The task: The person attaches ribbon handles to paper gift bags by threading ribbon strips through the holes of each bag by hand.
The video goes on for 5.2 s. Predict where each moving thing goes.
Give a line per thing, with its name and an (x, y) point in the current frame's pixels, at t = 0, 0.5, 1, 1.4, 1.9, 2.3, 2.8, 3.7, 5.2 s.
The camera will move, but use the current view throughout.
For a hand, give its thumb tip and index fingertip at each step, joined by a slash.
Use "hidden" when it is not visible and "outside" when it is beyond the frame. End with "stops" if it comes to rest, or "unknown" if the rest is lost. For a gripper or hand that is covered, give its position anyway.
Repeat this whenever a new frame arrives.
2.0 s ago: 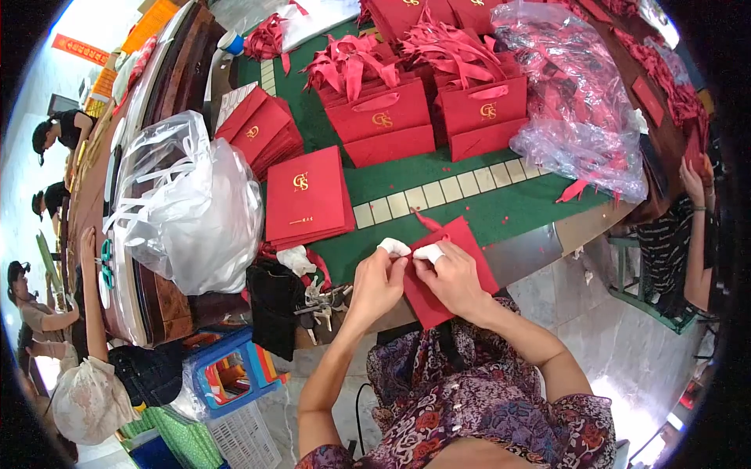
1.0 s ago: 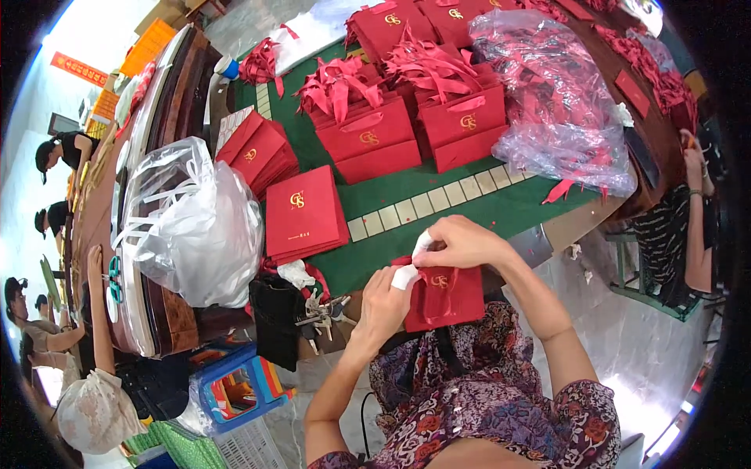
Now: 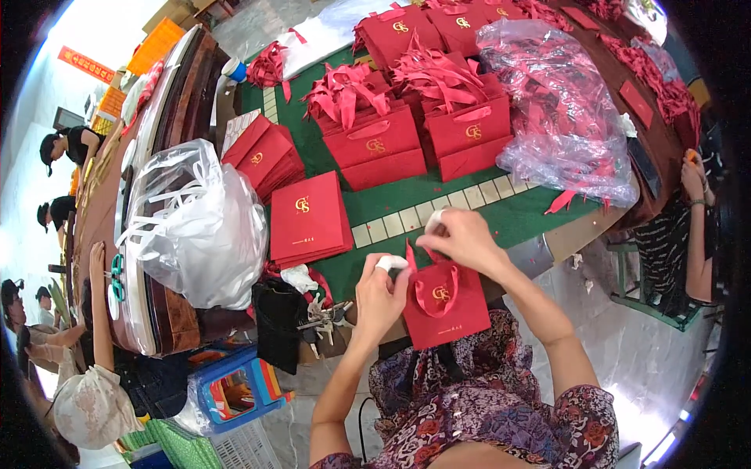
red paper gift bag: (445, 304) (444, 303) (442, 300) (441, 280) (441, 286) (417, 271) (440, 291) (425, 284) (436, 300)
red ribbon strip: (435, 307) (433, 304) (430, 302) (438, 240) (448, 213) (439, 203) (435, 226) (414, 225) (414, 229)
red ribbon strip: (561, 202) (561, 202) (561, 202) (561, 202) (561, 202) (561, 202) (561, 202) (511, 258) (512, 264)
left hand: (407, 269)/(401, 263) (418, 249)/(405, 239) (423, 249)/(413, 236) (430, 289)/(409, 247) (427, 312)/(412, 270) (414, 305)/(392, 283) (463, 332)/(466, 297) (441, 296)/(443, 297) (425, 270)/(428, 260)
right hand: (425, 239)/(434, 233) (433, 233)/(431, 227) (431, 237)/(429, 234) (451, 205)/(446, 208) (454, 176)/(453, 172) (431, 242)/(430, 220) (537, 225)/(533, 216) (454, 309)/(455, 295) (446, 268)/(453, 265)

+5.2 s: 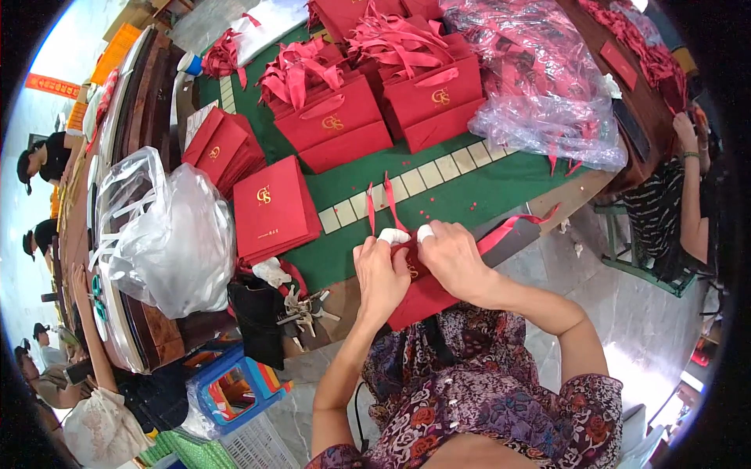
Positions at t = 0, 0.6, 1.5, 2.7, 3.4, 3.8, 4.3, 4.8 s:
red paper gift bag: (415, 281) (420, 283) (418, 282) (377, 271) (377, 271) (377, 271) (418, 276) (425, 278)
red ribbon strip: (385, 208) (382, 208) (394, 218) (368, 206) (368, 206) (368, 206) (388, 212) (393, 215)
red ribbon strip: (494, 238) (499, 242) (464, 252) (409, 242) (409, 242) (410, 245) (447, 234) (426, 226)
left hand: (401, 250)/(403, 240) (410, 250)/(401, 239) (426, 262)/(420, 253) (421, 281)/(403, 254) (419, 272)/(421, 257) (370, 272)/(356, 248) (394, 265)/(380, 248) (385, 264)/(385, 255)
right hand: (424, 247)/(431, 242) (419, 243)/(420, 233) (411, 207)/(413, 208) (415, 271)/(415, 266) (419, 302)/(413, 289) (427, 283)/(424, 267) (415, 258)/(413, 249) (408, 266)/(409, 257)

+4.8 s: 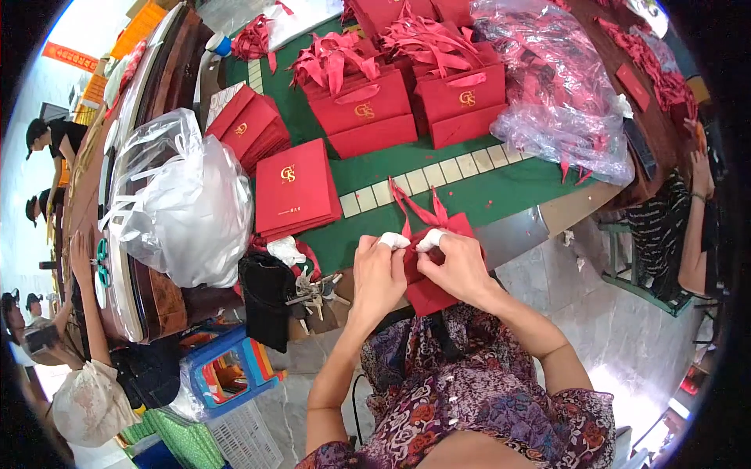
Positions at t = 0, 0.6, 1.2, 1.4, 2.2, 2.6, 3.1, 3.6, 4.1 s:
red ribbon strip: (412, 205) (411, 205) (410, 207) (408, 206) (407, 203) (413, 206) (414, 204) (410, 193) (430, 199)
red ribbon strip: (444, 218) (472, 232) (445, 212) (464, 274) (461, 280) (455, 267) (450, 269) (450, 262) (446, 194)
left hand: (401, 252)/(400, 243) (411, 252)/(409, 244) (413, 256)/(411, 244) (418, 259)/(415, 246) (417, 262)/(410, 249) (399, 242)/(390, 231) (407, 223)/(396, 216) (414, 222)/(406, 211) (423, 276)/(404, 239)
right hand: (422, 255)/(424, 247) (422, 254)/(427, 245) (427, 250)/(431, 241) (429, 231)/(431, 224) (414, 246)/(416, 243) (443, 190)/(447, 188) (439, 211)/(438, 202) (428, 213)/(425, 212) (439, 149)/(438, 150)

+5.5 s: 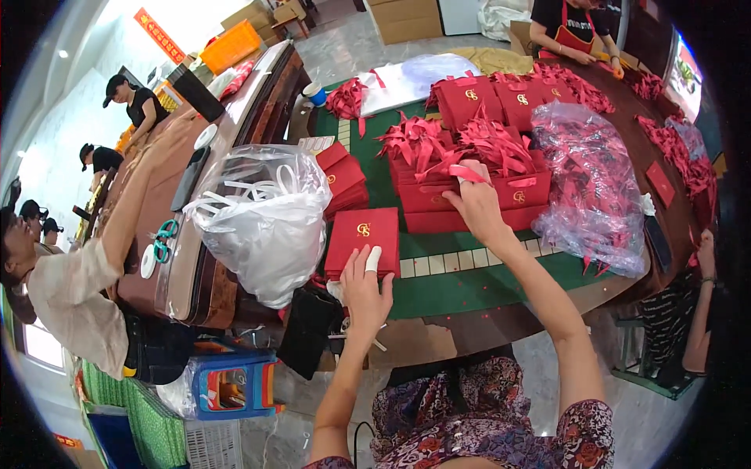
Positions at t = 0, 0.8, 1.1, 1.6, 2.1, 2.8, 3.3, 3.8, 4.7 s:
red paper gift bag: (363, 240) (371, 256) (379, 269) (443, 312) (460, 313) (458, 308) (465, 310) (460, 313) (461, 315)
red ribbon strip: (460, 172) (447, 167) (436, 164) (436, 164) hidden hidden hidden hidden hidden
red ribbon strip: hidden hidden hidden hidden hidden hidden (554, 255) (561, 259) (530, 268)
left hand: (388, 274)/(376, 250) (390, 294)/(393, 278) (395, 310)/(403, 296) (453, 355)/(461, 345) (478, 349)/(489, 339) (516, 302)/(524, 283) (457, 315)/(462, 302) (431, 307)/(435, 294) (459, 300)/(450, 278)
right hand: (447, 195)/(453, 175) (449, 175)/(455, 176) (456, 163)/(448, 162) (475, 292)/(481, 274) (540, 291)/(552, 274) (581, 248)/(589, 234) (530, 284)/(539, 266) (552, 273)/(554, 266) (482, 306)/(483, 298)

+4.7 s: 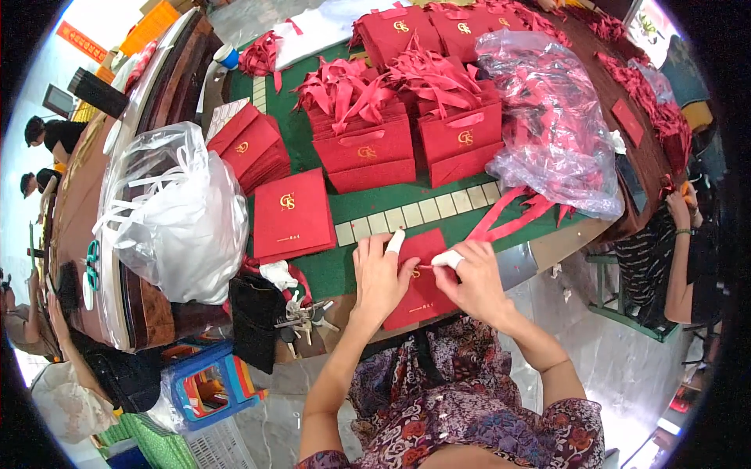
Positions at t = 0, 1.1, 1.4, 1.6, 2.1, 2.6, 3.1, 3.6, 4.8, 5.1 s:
red paper gift bag: (417, 279) (421, 296) (421, 297) (422, 296) (424, 296) (419, 310) (408, 302) (395, 297) (383, 296) (383, 296)
red ribbon strip: (492, 218) (495, 220) (495, 220) (494, 220) (494, 221) (500, 218) (449, 273) (416, 261) (386, 280) (387, 284)
left hand: (412, 261)/(398, 237) (412, 269)/(409, 254) (414, 271)/(411, 254) (414, 271)/(411, 255) (418, 275)/(416, 255) (421, 281)/(414, 269) (418, 284)/(415, 273) (392, 266)/(383, 251) (386, 296)/(392, 291) (390, 297)/(400, 295)
right hand: (440, 266)/(440, 258) (429, 267)/(434, 261) (430, 270)/(435, 264) (426, 269)/(432, 264) (423, 267)/(431, 257) (424, 257)/(430, 251) (407, 231)/(411, 231) (447, 264)/(448, 253) (408, 297)/(405, 275) (405, 301)/(399, 284)

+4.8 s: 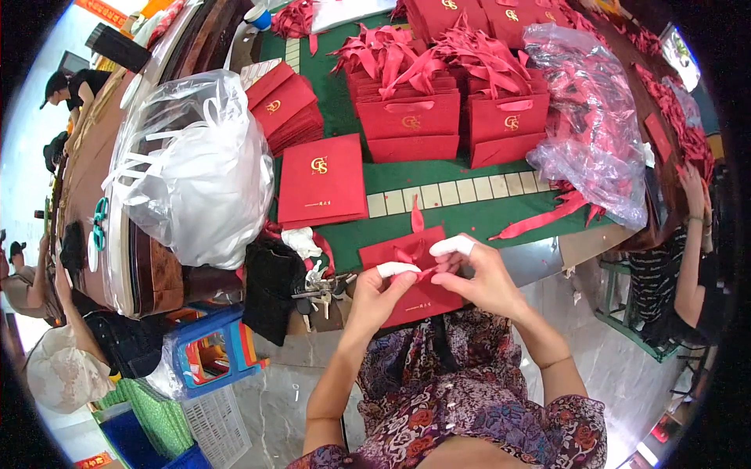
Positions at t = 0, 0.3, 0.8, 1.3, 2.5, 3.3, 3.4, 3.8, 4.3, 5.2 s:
red paper gift bag: (411, 277) (411, 277) (411, 276) (427, 281) (440, 279) (439, 294) (436, 292) (439, 290) (439, 291) (445, 261)
red ribbon strip: (414, 258) (415, 262) (432, 261) (437, 228) (443, 229) (446, 304) (445, 303) (442, 286) (441, 285) (452, 254)
left hand: (412, 275)/(418, 271) (417, 276)/(427, 276) (373, 265)/(361, 242) (400, 267)/(395, 250) (417, 265)/(407, 252) (427, 272)/(413, 262) (424, 270)/(411, 260) (417, 262)/(409, 253) (417, 235)/(403, 226) (435, 265)/(408, 222)
right hand: (436, 278)/(435, 255) (432, 283)/(429, 264) (441, 303)/(437, 289) (420, 265)/(423, 257) (419, 269)/(420, 253) (419, 261)/(421, 259) (418, 257)/(420, 257) (430, 211)/(437, 211) (444, 221)/(453, 215) (462, 204)/(458, 208)

